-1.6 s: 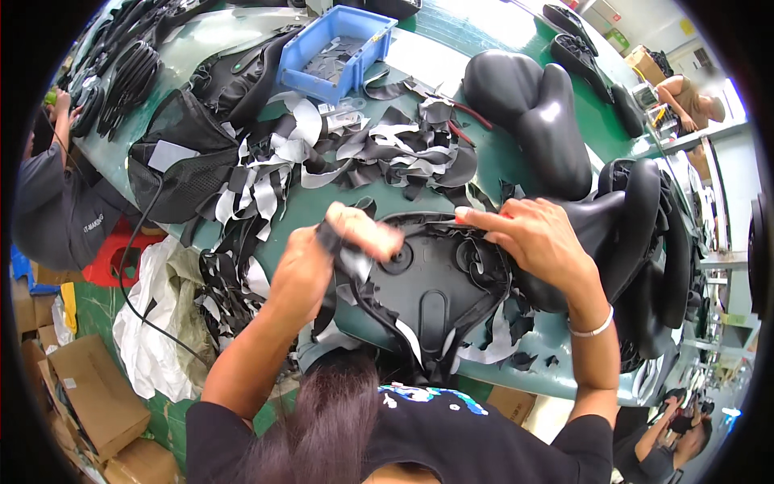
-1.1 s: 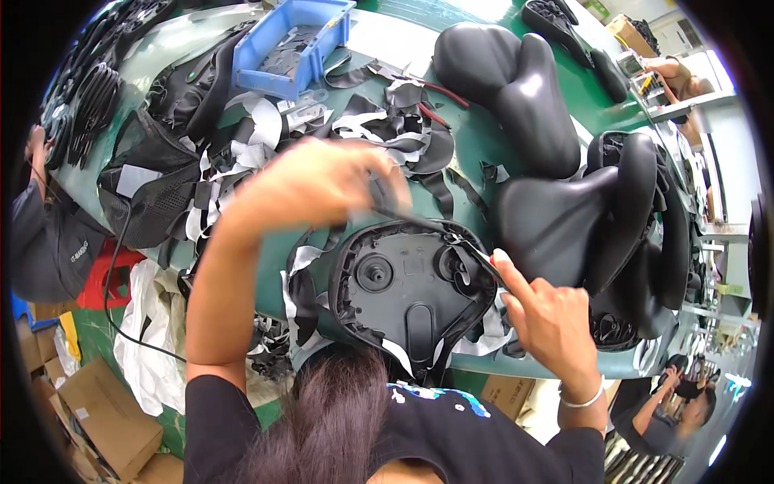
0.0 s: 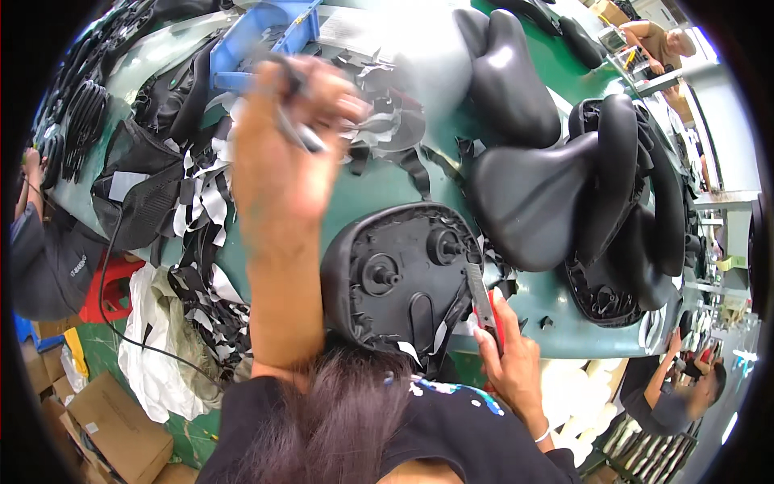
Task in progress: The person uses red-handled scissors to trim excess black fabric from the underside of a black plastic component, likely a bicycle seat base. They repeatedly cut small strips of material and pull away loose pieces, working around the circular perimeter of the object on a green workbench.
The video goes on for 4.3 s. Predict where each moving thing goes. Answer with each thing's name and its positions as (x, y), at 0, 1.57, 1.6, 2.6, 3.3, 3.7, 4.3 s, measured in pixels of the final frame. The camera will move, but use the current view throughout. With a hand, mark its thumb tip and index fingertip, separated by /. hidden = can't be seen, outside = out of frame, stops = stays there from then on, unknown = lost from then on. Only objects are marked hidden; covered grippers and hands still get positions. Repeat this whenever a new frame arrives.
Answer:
red utility knife: (484, 309) outside outside (449, 266) (475, 186) (442, 232) (447, 252)
black bicycle saddle: (402, 278) outside outside hidden hidden hidden hidden
black bicycle saddle with green sticker: hidden hidden hidden (354, 232) (352, 258) (356, 262) (360, 217)
black and white fabric strip: hidden hidden hidden hidden hidden (389, 193) (339, 76)
left hand: (422, 169)/(413, 166) (386, 114)/(407, 140) (364, 98)/(397, 121) (334, 174)/(335, 161) (385, 243)/(366, 193) (410, 203)/(398, 214) (356, 94)/(346, 120)
right hand: (477, 332)/(495, 290) outside outside (446, 301)/(458, 256) (455, 218)/(475, 172) (458, 277)/(452, 232) (456, 266)/(455, 221)

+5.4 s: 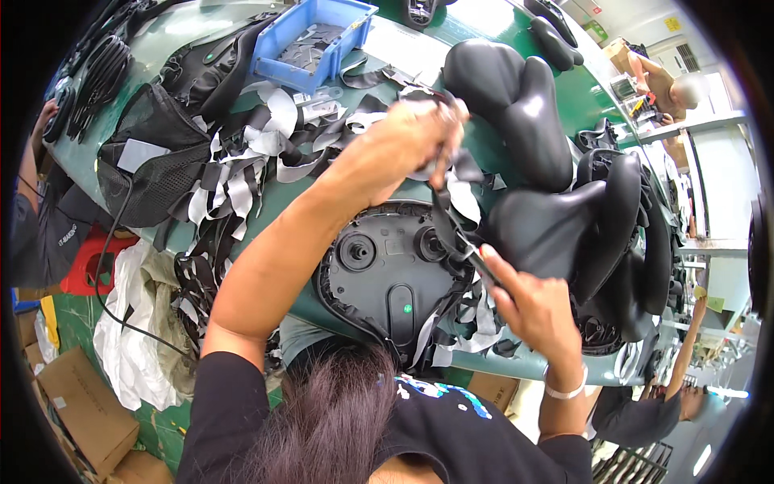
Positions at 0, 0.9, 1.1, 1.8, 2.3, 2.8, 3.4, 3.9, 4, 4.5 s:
red utility knife: (486, 269) (647, 74) (585, 37) (575, 37) (373, 289) (482, 246) (472, 245) (484, 234) (500, 254) (456, 273)
black bicycle saddle with green sticker: (394, 272) outside outside outside outside outside outside outside hidden hidden
black bicycle saddle: (553, 46) (553, 46) (553, 46) (549, 17) (416, 177) (377, 230) (364, 270) (365, 273) (367, 274) (374, 274)
left hand: (459, 114)/(455, 157) (409, 94)/(407, 93) (443, 222)/(443, 204) (430, 165)/(421, 169) (380, 106)/(395, 118) (391, 163)/(384, 165) (333, 239)/(318, 217) (429, 254)/(417, 242) (432, 252)/(415, 251) (401, 184)/(405, 188)
right hand: (493, 294)/(487, 251) (623, 64)/(638, 63) (577, 28)/(583, 33) (578, 21)/(580, 25) (421, 280)/(394, 251) (482, 274)/(471, 235) (452, 275)/(482, 227) (457, 272)/(479, 214) (478, 277)/(489, 231) (464, 302)/(472, 263)

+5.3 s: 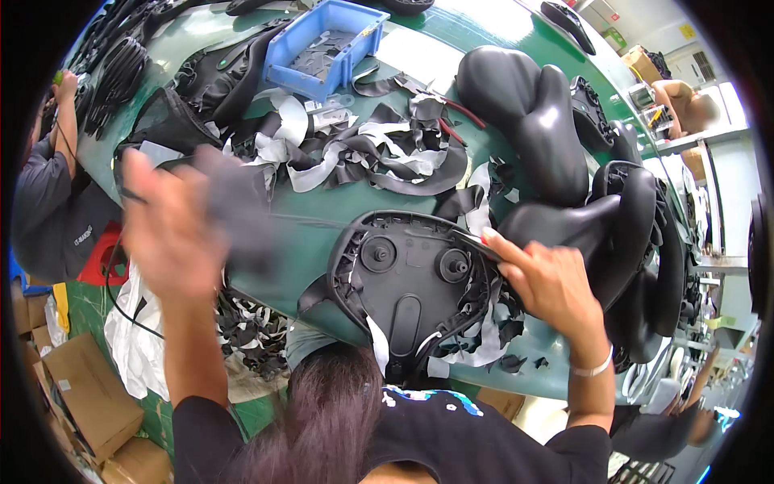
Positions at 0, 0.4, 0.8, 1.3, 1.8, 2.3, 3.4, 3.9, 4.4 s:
red utility knife: (484, 246) (488, 265) (481, 322) (488, 233) (450, 320) (471, 292) (598, 22) (494, 284) (450, 296)
black bicycle saddle: (411, 284) (399, 290) (401, 293) (383, 251) (382, 253) (380, 252) (526, 0) hidden hidden
black bicycle saddle with green sticker: (589, 115) (589, 115) (589, 115) (589, 115) (589, 115) (589, 115) hidden (351, 260) (364, 264)
black and white fabric strip: (239, 218) (436, 224) (420, 181) hidden hidden hidden hidden hidden hidden
left hand: (145, 156)/(174, 216) (413, 231)/(407, 218) (351, 20)/(364, 25) (316, 234)/(290, 204) (404, 295)/(411, 284) (367, 196)/(331, 191) (447, 186)/(443, 154) (322, 177)/(341, 183) (343, 185)/(343, 193)
right hand: (505, 273)/(486, 237) (508, 291)/(498, 249) (476, 351)/(487, 311) (455, 256)/(491, 218) (440, 332)/(419, 301) (452, 316)/(463, 279) (566, 35)/(580, 35) (484, 297)/(500, 260) (447, 332)/(458, 294)

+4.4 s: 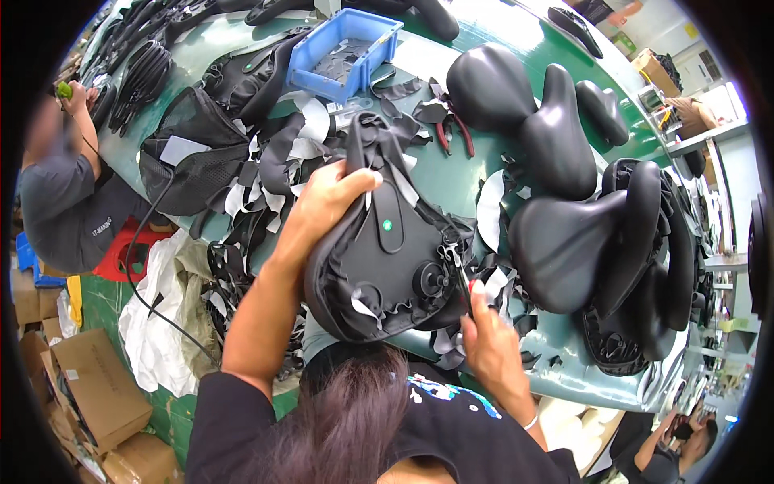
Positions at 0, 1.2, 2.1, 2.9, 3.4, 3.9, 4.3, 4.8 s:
red utility knife: (467, 288) (510, 266) (462, 272) (499, 255) (488, 307) (602, 206) (580, 78) (584, 59)
black bicycle saddle with green sticker: (387, 248) (397, 264) (386, 239) (417, 276) (412, 291) (392, 173) outside outside
black bicycle saddle with green sticker: (601, 111) (601, 111) (601, 111) (601, 111) (601, 111) (601, 111) (552, 55) (551, 23)
black and white fabric strip: hidden (445, 212) (416, 158) (429, 208) (410, 167) hidden hidden hidden
left hand: (371, 177)/(371, 186) (454, 226)/(417, 228) (409, 119)/(405, 144) (369, 186)/(368, 178) (300, 41)/(309, 62) (359, 126)/(369, 130) (449, 276)/(473, 260) (408, 318)/(411, 294)
right hand: (463, 324)/(474, 285) (504, 279)/(509, 241) (467, 298)/(478, 255) (514, 290)/(508, 249) (488, 338)/(498, 299) (568, 202)/(585, 185) (581, 59)/(582, 64) (597, 45)/(597, 48)

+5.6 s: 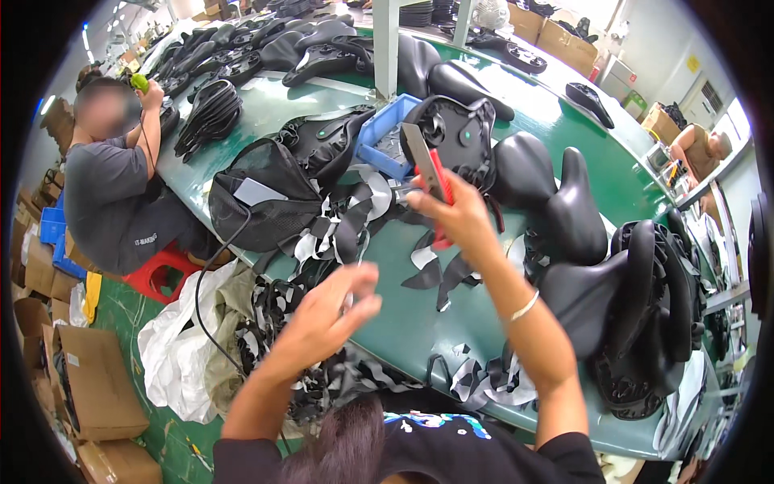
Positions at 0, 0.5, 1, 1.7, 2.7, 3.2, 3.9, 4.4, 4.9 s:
red utility knife: (433, 181) (424, 275) (405, 292) (385, 298) (505, 250) (532, 249) (501, 317) (480, 342) (509, 274)
black bicycle saddle with green sticker: (457, 139) (457, 139) (457, 139) (457, 139) (456, 150) (465, 217) (419, 294) (416, 305) (415, 320)
red-handled pliers: hidden hidden (470, 285) (442, 302) (460, 238) stops
left hand: (380, 314)/(373, 272) (435, 282)/(441, 269) (409, 321)/(414, 297) (388, 320)/(395, 305) (446, 127)/(415, 102) (413, 223)/(404, 210) (417, 244)/(421, 237) (408, 252)/(400, 258) (374, 287)/(355, 269)
right hand: (411, 197)/(419, 185) (474, 213)/(489, 202) (463, 316)/(474, 307) (436, 325)/(442, 332) (504, 257)/(498, 249) (515, 265)/(516, 261) (502, 339)/(509, 303) (476, 374)/(487, 337) (489, 293)/(504, 262)

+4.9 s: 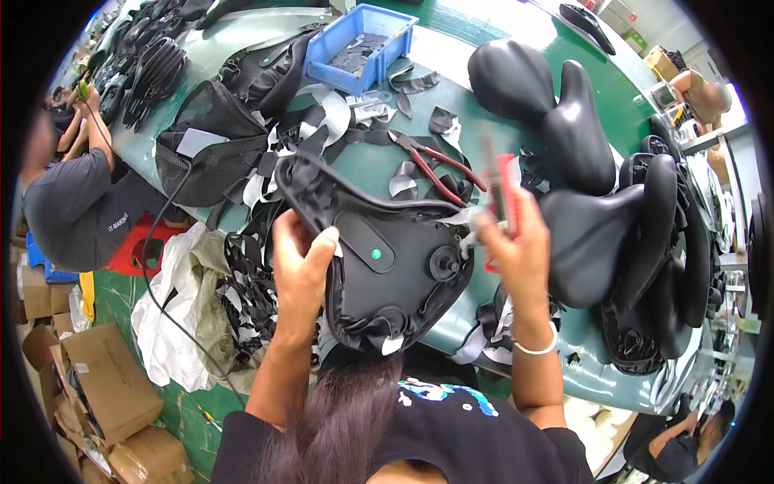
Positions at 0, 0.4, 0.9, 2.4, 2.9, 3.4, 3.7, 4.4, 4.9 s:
red utility knife: (502, 203) (519, 222) (489, 265) (503, 250) (514, 246) (501, 232) (517, 205) (499, 272) (500, 271)
black bicycle saddle with green sticker: (387, 264) (402, 263) (405, 260) (410, 254) (411, 271) (410, 265) (415, 259) stops
black and white fabric strip: (466, 220) (442, 216) (445, 181) hidden hidden hidden hidden hidden hidden
thin black fabric strip: hidden hidden hidden hidden hidden hidden (484, 227) (440, 196) (373, 194)
left hand: (334, 229)/(312, 208) (454, 235)/(443, 229) (450, 198)/(444, 229) (430, 188)/(414, 179) (414, 208)/(397, 202) (406, 202)/(391, 196) (460, 237)/(457, 209) (422, 160)/(419, 151) (252, 90)/(267, 130)
right hand: (477, 227)/(494, 189) (497, 248)/(514, 202) (495, 299)/(499, 256) (513, 285)/(505, 246) (497, 267)/(517, 223) (493, 257)/(494, 223) (490, 237)/(501, 201) (514, 309)/(512, 267) (515, 304)/(505, 260)

